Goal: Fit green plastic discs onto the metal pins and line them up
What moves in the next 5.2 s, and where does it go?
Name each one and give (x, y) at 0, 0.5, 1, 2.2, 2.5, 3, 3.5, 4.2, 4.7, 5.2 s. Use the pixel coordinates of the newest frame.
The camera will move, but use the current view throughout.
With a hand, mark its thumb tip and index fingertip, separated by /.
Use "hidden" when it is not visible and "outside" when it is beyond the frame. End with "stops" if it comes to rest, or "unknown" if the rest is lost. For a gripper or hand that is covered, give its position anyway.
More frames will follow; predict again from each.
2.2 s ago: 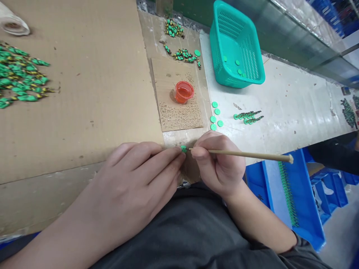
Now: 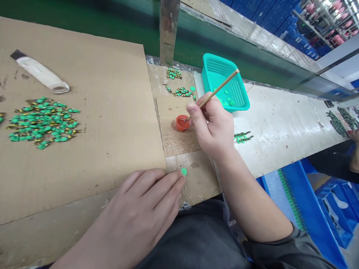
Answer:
wooden applicator stick with metal tip: (212, 96) (252, 140) (231, 172) (229, 163) (249, 164) (219, 187) (204, 197) (208, 205) (213, 221) (234, 219)
green and gold pin piece: hidden hidden hidden hidden hidden hidden hidden hidden (96, 221) (182, 228)
left hand: (175, 197)/(185, 184) (178, 195)/(187, 181) (177, 197)/(190, 183) (177, 195)/(192, 183) (177, 193)/(187, 180) (179, 193)/(191, 182) (152, 210)/(161, 191) (9, 133)/outside unknown
right hand: (188, 105)/(195, 120) (209, 145)/(205, 151) (194, 176)/(197, 184) (197, 170)/(198, 179) (221, 166)/(217, 171) (200, 175)/(192, 175) (188, 191)/(184, 194) (189, 194)/(188, 196) (167, 220)/(159, 219) (176, 248)/(184, 233)

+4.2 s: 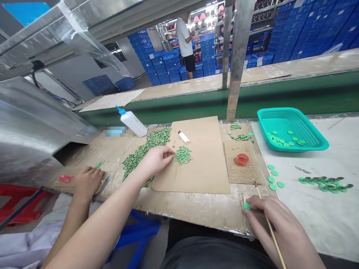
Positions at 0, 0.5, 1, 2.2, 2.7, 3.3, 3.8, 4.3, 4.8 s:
wooden applicator stick with metal tip: (269, 226) (261, 211) (279, 218) (292, 190) (285, 193) (284, 198) (270, 197) (290, 182) (280, 182)
green and gold pin piece: hidden (209, 185) (240, 202) (251, 195) (254, 200) hidden hidden (253, 200) (252, 201)
left hand: (176, 155)/(173, 150) (209, 183)/(202, 187) (240, 204)/(238, 202) (246, 196)/(250, 198) (247, 200)/(256, 203) (251, 200)/(252, 203) stops
right hand: (250, 209)/(248, 209) (233, 195)/(230, 193) (237, 198)/(242, 212) (277, 198)/(274, 203) (275, 198)/(271, 203) (259, 199)/(259, 207) (255, 200)/(254, 206) (263, 189)/(273, 204) (261, 193)/(261, 208)

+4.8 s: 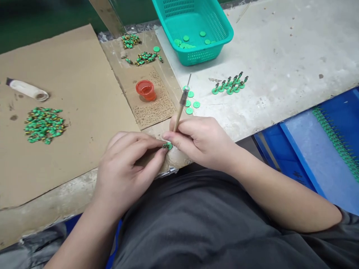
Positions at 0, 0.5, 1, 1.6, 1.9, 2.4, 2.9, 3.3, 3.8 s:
wooden applicator stick with metal tip: (181, 108) (176, 115) (169, 118) (200, 110) (184, 117) (188, 122) (184, 122) (192, 113) (199, 128)
green plastic disc: (169, 146) (167, 148) (168, 147) (169, 146) (169, 149) (169, 151) (171, 150) (172, 149) (119, 170)
green and gold pin piece: (165, 146) hidden hidden (166, 147) (167, 149) (168, 149) (169, 148) (170, 148) (109, 155)
left hand: (163, 148)/(165, 147) (162, 148)/(163, 149) (159, 148)/(164, 147) (163, 150)/(169, 146) (163, 148)/(167, 147) (165, 148)/(166, 151) (163, 147)/(163, 153) (164, 150)/(167, 150) (97, 131)/(123, 148)
right hand: (160, 133)/(170, 149) (155, 139)/(167, 151) (153, 139)/(162, 150) (171, 134)/(187, 148) (161, 141)/(173, 153) (161, 144)/(163, 151) (157, 146)/(161, 153) (165, 135)/(178, 148) (176, 141)/(185, 156)

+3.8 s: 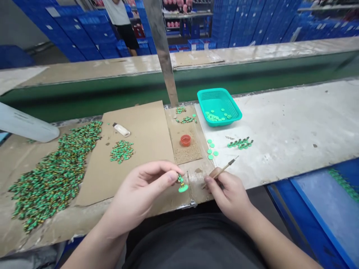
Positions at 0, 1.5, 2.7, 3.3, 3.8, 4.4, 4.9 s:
wooden applicator stick with metal tip: (221, 171) (280, 168) (220, 131) (196, 121) (195, 121) (211, 153) (208, 173)
green plastic disc: (215, 153) (216, 150) (183, 174) stops
left hand: (182, 168)/(184, 176) (214, 147)/(212, 148) (176, 188)/(186, 179) (176, 193)/(186, 182) (177, 192)/(186, 181) (177, 190)/(186, 179) (182, 192)/(191, 180)
right hand: (205, 178)/(209, 190) (273, 174)/(254, 173) (205, 132)/(208, 138) (181, 128)/(186, 138) (180, 130)/(187, 140) (186, 158)/(189, 163) (183, 172)/(187, 180)

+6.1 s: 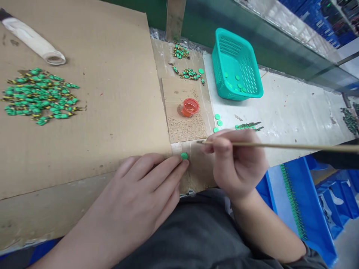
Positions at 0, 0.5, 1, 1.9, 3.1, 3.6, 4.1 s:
wooden applicator stick with metal tip: (276, 146) (222, 68) (237, 65) (232, 153) (248, 139) (226, 148) (268, 118)
right hand: (214, 141)/(210, 147) (194, 78)/(206, 102) (202, 80)/(209, 106) (194, 156)/(196, 167) (219, 139)/(214, 152) (195, 150)/(197, 163) (215, 118)/(214, 131)

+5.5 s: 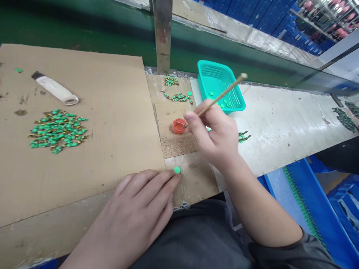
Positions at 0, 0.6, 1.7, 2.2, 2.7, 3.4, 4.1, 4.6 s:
wooden applicator stick with metal tip: (215, 101) (214, 162) (236, 170) (194, 198) (206, 200) (221, 207) (234, 200) (234, 157)
green and gold pin piece: hidden hidden hidden hidden hidden hidden (195, 208) (181, 179)
left hand: (169, 193)/(180, 178) (171, 197)/(186, 178) (171, 197)/(183, 183) (89, 213)/(112, 194) outside (118, 194)/(125, 193) (181, 208)/(195, 210) (177, 180)/(178, 180)
right hand: (185, 115)/(191, 132) (183, 168)/(187, 177) (208, 162)/(200, 165) (179, 188)/(175, 191) (187, 189)/(185, 193) (191, 199)/(190, 201) (199, 225)/(206, 199) (225, 165)/(231, 162)

